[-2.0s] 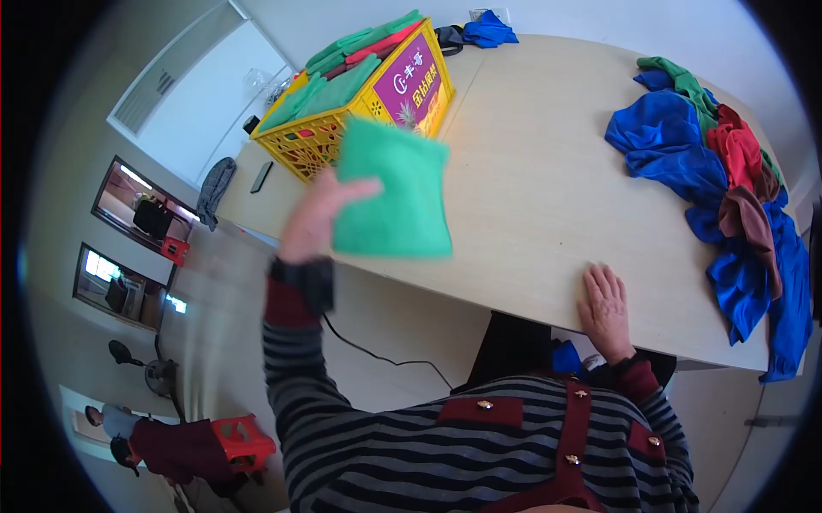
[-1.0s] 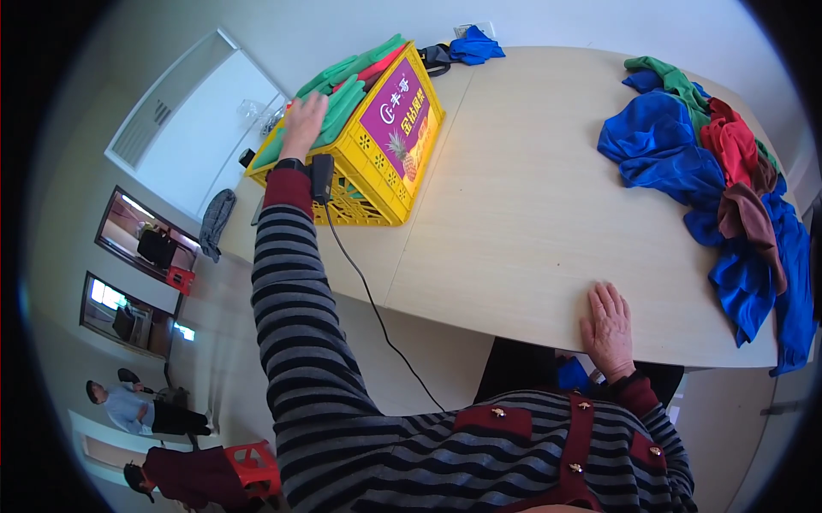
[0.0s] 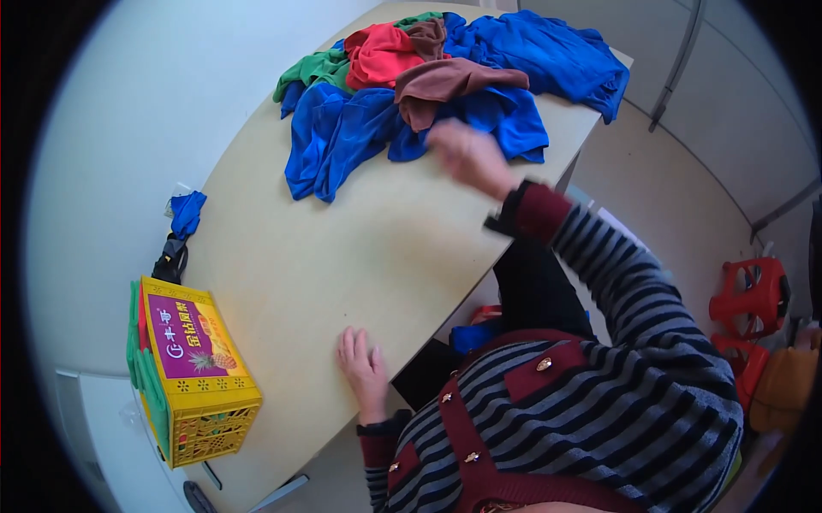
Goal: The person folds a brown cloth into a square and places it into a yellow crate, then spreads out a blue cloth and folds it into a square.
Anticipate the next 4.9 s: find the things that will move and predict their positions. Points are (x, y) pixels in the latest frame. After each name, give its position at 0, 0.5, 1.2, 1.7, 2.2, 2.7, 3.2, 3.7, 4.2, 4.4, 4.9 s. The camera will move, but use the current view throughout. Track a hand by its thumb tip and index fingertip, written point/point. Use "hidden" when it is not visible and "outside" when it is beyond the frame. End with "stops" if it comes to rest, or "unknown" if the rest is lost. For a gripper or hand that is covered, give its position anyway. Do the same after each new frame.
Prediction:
reddish-brown cloth: (450, 81) (427, 77) (347, 275) (343, 296) (336, 322) (320, 304) (327, 315) (330, 308) (351, 323) (325, 280) (299, 248)
left hand: (370, 352)/(356, 333) (379, 347)/(365, 332) (301, 330)/(254, 333) (290, 332)/(288, 332) (266, 340)/(270, 342) (186, 389)/(191, 383) (183, 416)/(181, 405) (195, 424)/(195, 415) (203, 408)/(203, 403) (179, 365)/(182, 364) (208, 404)/(208, 395)
right hand: (441, 157)/(432, 149) (438, 51)/(439, 42) (282, 278)/(283, 267) (327, 284)/(323, 278) (333, 315)/(328, 307) (401, 211)/(396, 204) (438, 190)/(435, 188) (412, 171)/(415, 172) (456, 195)/(455, 195) (428, 111)/(430, 111) (448, 104)/(443, 108)

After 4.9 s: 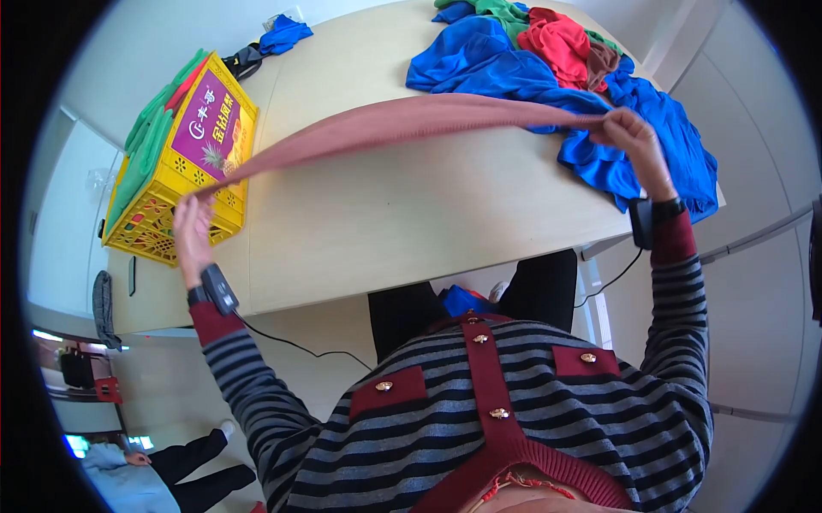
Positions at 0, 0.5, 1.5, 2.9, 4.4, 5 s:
reddish-brown cloth: (405, 119) (400, 196) (410, 223) (403, 171) (410, 153) (410, 169)
left hand: (192, 199)/(197, 191) (247, 270)/(251, 263) (399, 180)/(404, 150) (240, 219)/(230, 198) (259, 121)/(248, 118) (289, 179)/(297, 172)
right hand: (611, 117)/(602, 116) (561, 214)/(555, 211) (417, 180)/(389, 162) (494, 29)/(481, 26) (542, 39)/(535, 36) (412, 240)/(403, 232)

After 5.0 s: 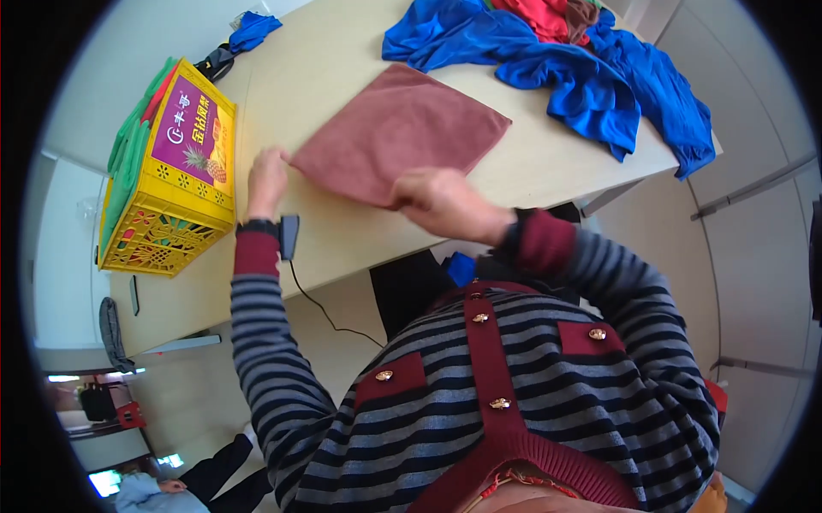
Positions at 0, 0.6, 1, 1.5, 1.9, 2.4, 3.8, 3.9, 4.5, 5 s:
reddish-brown cloth: (401, 135) (395, 156) (381, 164) (384, 165) (386, 163) (385, 161) (370, 155) (373, 150) (370, 129) (363, 49)
left hand: (280, 161)/(287, 153) (355, 243)/(352, 237) (347, 252)/(342, 248) (335, 255)/(332, 251) (331, 246)/(325, 241) (329, 246)/(322, 237) (289, 218)/(283, 214) (277, 209)/(270, 202) (188, 135)/(189, 126) (204, 89)/(205, 83)
right hand: (408, 203)/(397, 196) (397, 231)/(386, 220) (486, 154)/(477, 151) (490, 157)/(485, 155) (489, 150)/(480, 146) (483, 153)/(474, 155) (481, 123)/(480, 122) (481, 114)/(479, 113) (511, 10)/(508, 6) outside

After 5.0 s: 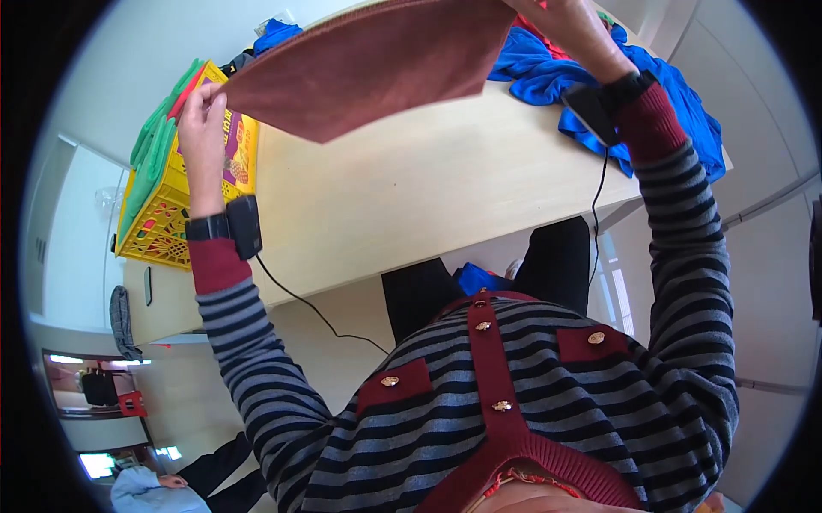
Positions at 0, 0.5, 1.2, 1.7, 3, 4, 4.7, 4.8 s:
reddish-brown cloth: (372, 64) (413, 180) (405, 178) (403, 175) (409, 182) (420, 175) (426, 178) (426, 179)
left hand: (224, 97)/(224, 91) (336, 266)/(336, 261) (310, 190)/(312, 187) (323, 188)/(316, 181) (334, 215)/(321, 203) (402, 156)/(394, 154) (392, 214)/(379, 184) (391, 214)/(378, 184)
right hand: (509, 5)/outside (513, 217)/(510, 211) (479, 131)/(479, 129) (474, 130)/(478, 124) (487, 165)/(491, 148) (495, 185)/(494, 165) (516, 179)/(513, 166) (515, 179)/(513, 166)

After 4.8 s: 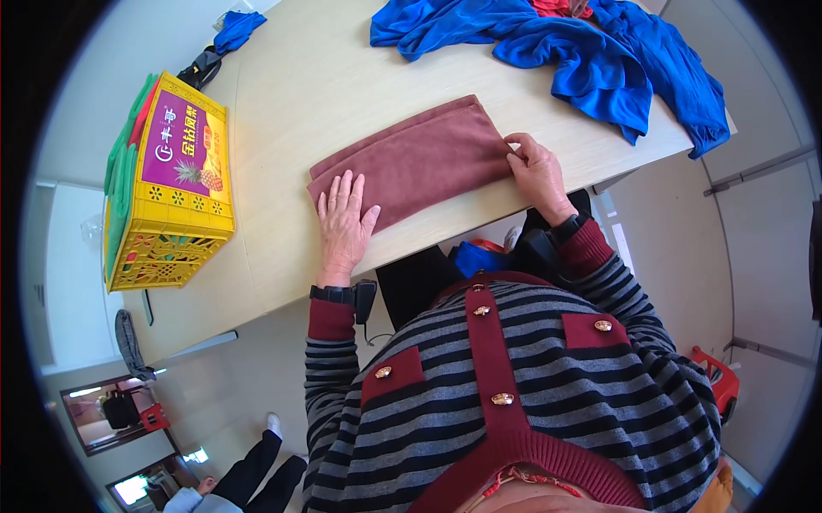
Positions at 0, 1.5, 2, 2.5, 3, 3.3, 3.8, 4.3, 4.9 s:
reddish-brown cloth: (411, 163) (402, 169) (403, 168) (380, 168) (425, 153) (430, 153) (432, 157) (435, 157) (424, 166)
left hand: (377, 205)/(359, 175) (338, 196)/(316, 197) (329, 192)/(331, 183) (323, 164)/(326, 149) (434, 127)/(425, 131) (454, 130)/(441, 137) (411, 177)/(399, 149) (429, 184)/(408, 148) (395, 153)/(376, 128)
right hand: (511, 154)/(507, 140) (457, 147)/(455, 111) (403, 175)/(403, 141) (382, 202)/(375, 170) (421, 246)/(404, 225) (427, 252)/(415, 233) (433, 253)/(414, 217) (395, 174)/(396, 141) (433, 150)/(438, 119)

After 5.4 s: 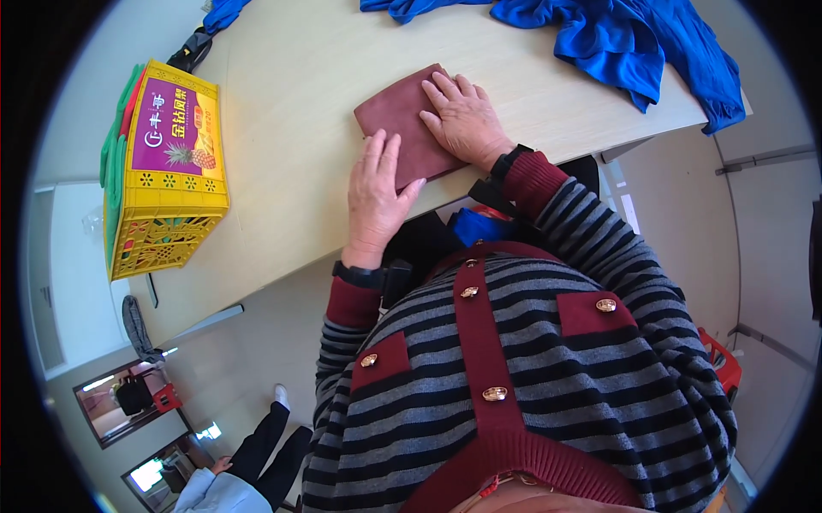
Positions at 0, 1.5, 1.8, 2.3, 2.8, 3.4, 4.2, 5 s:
reddish-brown cloth: (415, 130) (421, 126) (427, 119) (421, 133) (423, 133) (417, 129) (348, 240) (76, 226)
left hand: (415, 173)/(395, 138) (404, 195)/(409, 154) (403, 202)/(408, 161) (405, 211)/(411, 167) (399, 170)/(387, 141) (428, 155)/(399, 124) (337, 255)/(346, 239) (72, 249)/(77, 243)

